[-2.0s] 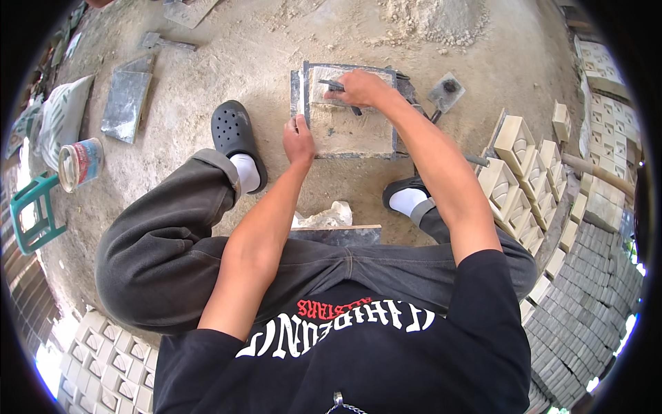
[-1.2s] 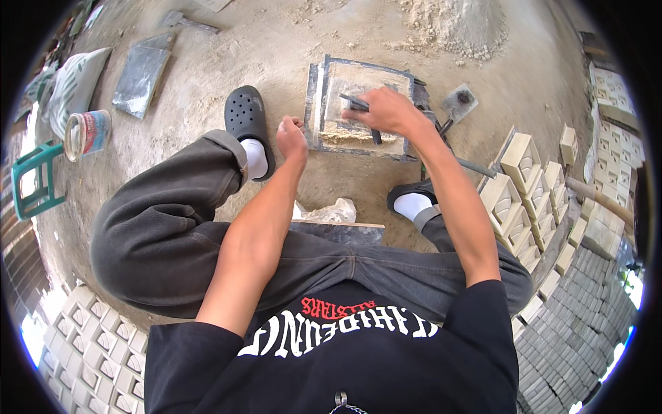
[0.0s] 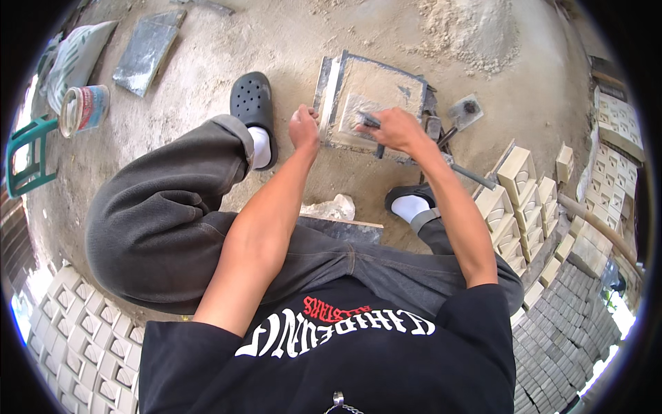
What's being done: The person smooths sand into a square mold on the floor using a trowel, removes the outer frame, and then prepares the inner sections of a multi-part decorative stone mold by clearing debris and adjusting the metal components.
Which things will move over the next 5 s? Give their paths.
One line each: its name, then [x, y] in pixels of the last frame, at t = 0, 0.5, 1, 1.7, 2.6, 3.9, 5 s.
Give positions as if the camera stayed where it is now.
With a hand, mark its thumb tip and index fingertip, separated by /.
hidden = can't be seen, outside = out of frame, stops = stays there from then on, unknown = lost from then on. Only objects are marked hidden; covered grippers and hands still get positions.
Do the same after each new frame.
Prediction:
rectangular trowel with dark handle: [374, 123] [372, 127] [375, 131] [373, 126] [382, 93] [369, 105] [375, 108]
left hand: [302, 107]/[314, 114] [305, 108]/[318, 115] [305, 102]/[318, 109] [309, 104]/[323, 111] [325, 102]/[329, 113] [313, 105]/[330, 114] [322, 96]/[319, 103]
right hand: [357, 133]/[372, 131] [354, 140]/[368, 137] [358, 138]/[375, 135] [355, 133]/[374, 130] [365, 94]/[385, 93] [367, 78]/[367, 106] [376, 82]/[371, 104]

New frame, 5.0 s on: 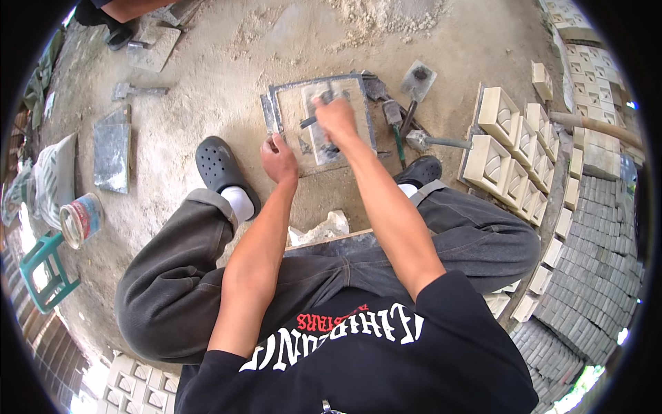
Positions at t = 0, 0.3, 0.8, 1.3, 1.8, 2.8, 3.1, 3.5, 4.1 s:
rectangular trowel with dark handle: [326, 123] [341, 119] [348, 121] [351, 121] [437, 157] [439, 177] [433, 174] [431, 178] [426, 174]
left hand: [276, 132]/[277, 138] [287, 132]/[277, 131] [284, 131]/[272, 128] [288, 126]/[273, 117] [315, 100]/[292, 74] [355, 195]/[375, 171] [365, 120]/[357, 86] [349, 173]/[361, 142] [358, 208]/[374, 177]
right hand: [315, 99]/[321, 120] [330, 97]/[338, 120] [337, 98]/[345, 114] [338, 101]/[347, 120] [441, 135]/[434, 157] [449, 159]/[432, 178] [440, 158]/[420, 175] [437, 158]/[425, 178] [433, 156]/[420, 174]

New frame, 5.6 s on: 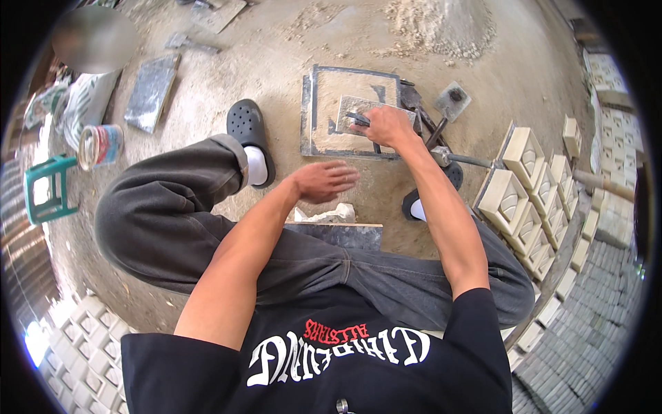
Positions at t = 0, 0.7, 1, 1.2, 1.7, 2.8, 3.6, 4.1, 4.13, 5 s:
rectangular trowel with dark handle: [374, 119] [372, 119] [372, 121] [383, 117] [474, 151] [503, 182] [506, 186] [508, 186] [508, 186] [503, 184]
left hand: [338, 198]/[355, 180] [339, 176]/[337, 171] [338, 179]/[337, 174] [349, 169]/[351, 143] [382, 166]/[370, 125] unknown
right hand: [352, 129]/[373, 125] [354, 129]/[370, 125] [353, 132]/[369, 126] [363, 125]/[381, 122] [457, 161]/[474, 161] [490, 190]/[505, 194] stops

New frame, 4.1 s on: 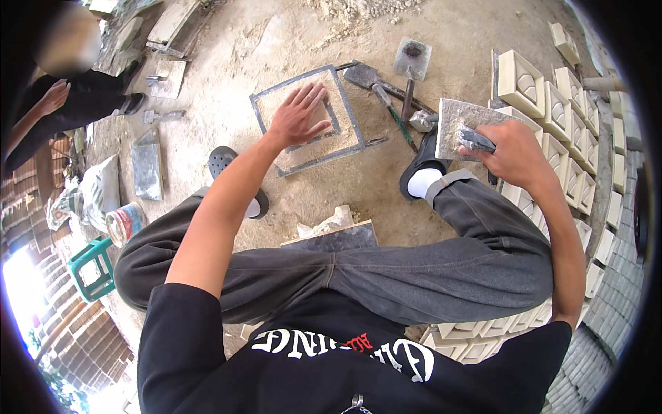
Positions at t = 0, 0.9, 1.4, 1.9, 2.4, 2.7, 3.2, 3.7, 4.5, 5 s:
rectangular trowel with dark handle: [483, 134] [476, 133] [477, 135] [479, 136] [476, 136] [472, 135] [471, 139] [475, 142] [457, 140] [347, 126]
right hand: [463, 152]/[486, 146] [460, 151]/[484, 146] [459, 152]/[479, 145] [464, 153]/[487, 147] [464, 152]/[483, 145] [458, 154]/[478, 145] [460, 156]/[483, 148] [459, 160]/[481, 150] [443, 155]/[466, 150] [331, 103]/[346, 125]

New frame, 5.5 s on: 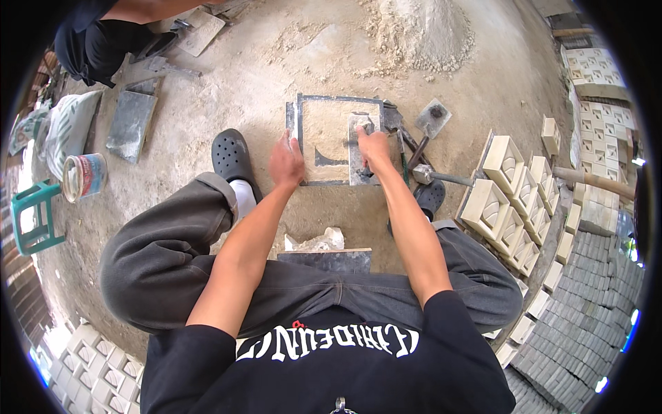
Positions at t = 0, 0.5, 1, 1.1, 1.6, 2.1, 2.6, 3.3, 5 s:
rectangular trowel with dark handle: [363, 150] [357, 148] [343, 141] [338, 138] [334, 138] [336, 142] [328, 143] [319, 140] [360, 149]
left hand: [294, 141]/[286, 132] [292, 140]/[286, 133] [294, 142]/[290, 136] [295, 141]/[292, 136] [297, 145]/[297, 141] [299, 140]/[302, 142] [281, 146]/[291, 152] [273, 144]/[291, 148] [255, 138]/[265, 139]
right hand: [357, 127]/[362, 150] [349, 124]/[355, 149] [335, 116]/[342, 141] [331, 113]/[338, 138] [328, 115]/[335, 140] [329, 117]/[332, 142] [321, 113]/[324, 140] [313, 111]/[318, 136] [352, 127]/[355, 150]

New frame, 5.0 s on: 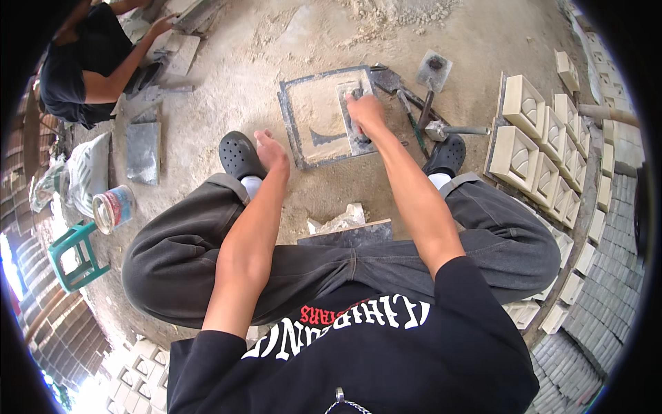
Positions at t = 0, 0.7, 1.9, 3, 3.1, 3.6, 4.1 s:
rectangular trowel with dark handle: [358, 117] [335, 116] [318, 124] [342, 119] [344, 115] [342, 118] [315, 123]
left hand: [254, 133]/[266, 131] [271, 143]/[279, 147] [275, 148]/[292, 144] [282, 135]/[294, 134] [279, 136]/[290, 135] [283, 146]/[279, 140] [276, 148]/[273, 144]
right hand: [344, 97]/[353, 119] [316, 92]/[325, 113] [301, 102]/[309, 124] [326, 93]/[336, 117] [331, 93]/[340, 117] [326, 98]/[334, 119] [303, 102]/[312, 115]

